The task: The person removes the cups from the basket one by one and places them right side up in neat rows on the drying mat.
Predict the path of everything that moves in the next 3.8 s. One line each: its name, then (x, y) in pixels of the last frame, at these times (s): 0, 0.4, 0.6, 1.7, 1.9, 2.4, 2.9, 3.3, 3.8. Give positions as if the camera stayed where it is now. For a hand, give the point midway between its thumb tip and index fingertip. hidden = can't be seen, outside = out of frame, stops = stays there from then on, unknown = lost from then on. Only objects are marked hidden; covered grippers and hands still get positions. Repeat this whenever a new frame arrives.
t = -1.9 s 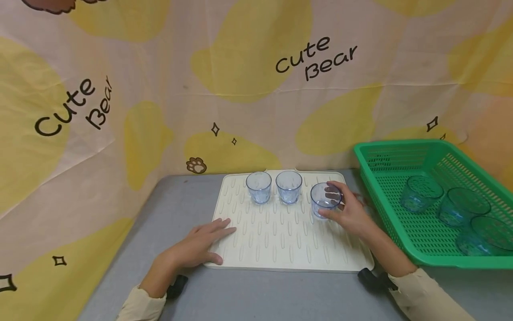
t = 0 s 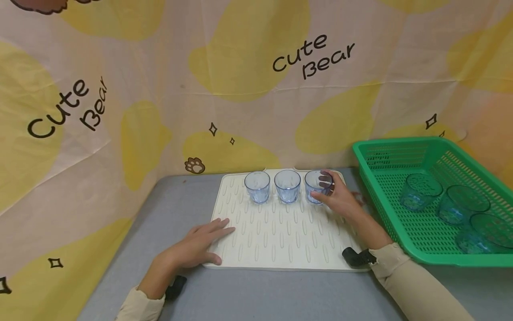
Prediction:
right hand: (314, 182) (314, 183) (315, 182) (321, 201) (331, 205) (421, 193) (479, 199) (475, 216) (475, 213)

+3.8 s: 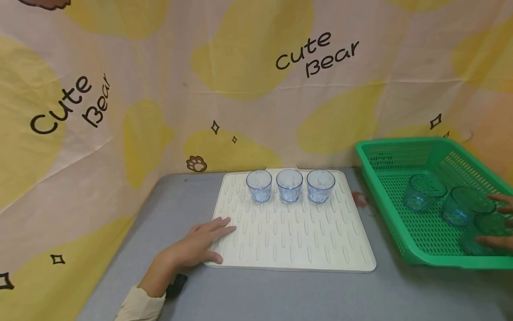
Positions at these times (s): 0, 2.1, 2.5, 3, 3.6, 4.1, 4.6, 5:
clear blue cup: (488, 234) (456, 227) (454, 220) (454, 215) (446, 213) (438, 213) stops
right hand: (480, 214) (451, 223) (447, 216) (439, 209) (430, 207) (426, 208) (424, 206) (420, 210)

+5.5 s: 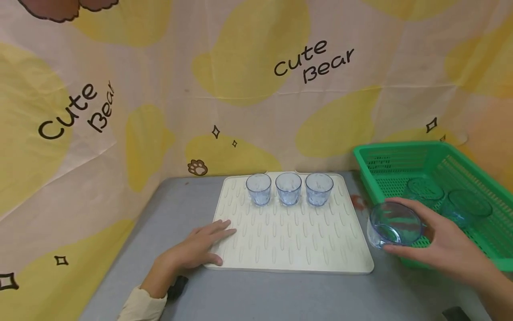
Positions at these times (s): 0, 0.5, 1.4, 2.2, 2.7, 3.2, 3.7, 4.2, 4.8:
clear blue cup: (394, 226) (354, 222) (292, 220) (264, 217) (258, 218) stops
right hand: (385, 224) (343, 218) (284, 218) (256, 213) (251, 214) (250, 216) (261, 212) (285, 214) (352, 202)

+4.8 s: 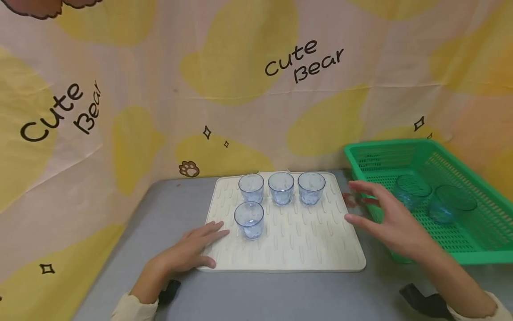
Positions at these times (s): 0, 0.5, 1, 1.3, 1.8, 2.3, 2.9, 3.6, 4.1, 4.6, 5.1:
clear blue cup: (451, 204) (451, 204) (451, 204) (451, 204) (449, 204) (448, 209) (445, 213) (443, 214) (446, 205) (446, 200) (435, 197)
right hand: (343, 200) (401, 188) (451, 181) (456, 187) (450, 195) (448, 202) (445, 214) (443, 209) (444, 201) (440, 194) (428, 196)

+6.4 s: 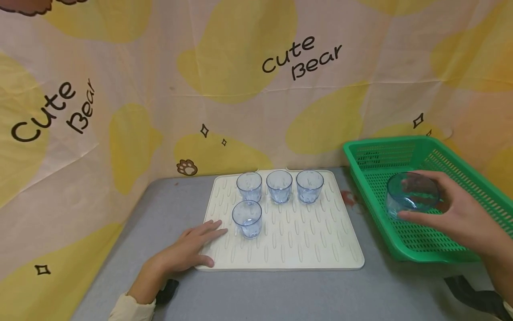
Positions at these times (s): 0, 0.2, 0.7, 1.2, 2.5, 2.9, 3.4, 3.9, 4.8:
clear blue cup: (412, 195) (408, 198) (385, 210) (365, 220) (306, 217) (288, 215) (282, 217) stops
right hand: (403, 195) (399, 199) (376, 211) (356, 221) (298, 218) (281, 215) (277, 215) stops

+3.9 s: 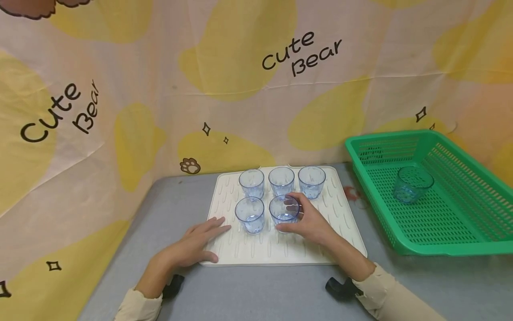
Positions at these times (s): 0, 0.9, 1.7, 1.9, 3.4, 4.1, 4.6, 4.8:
right hand: (279, 212) (277, 212) (275, 212) (275, 212) (376, 163) (407, 167) (410, 174) (410, 177)

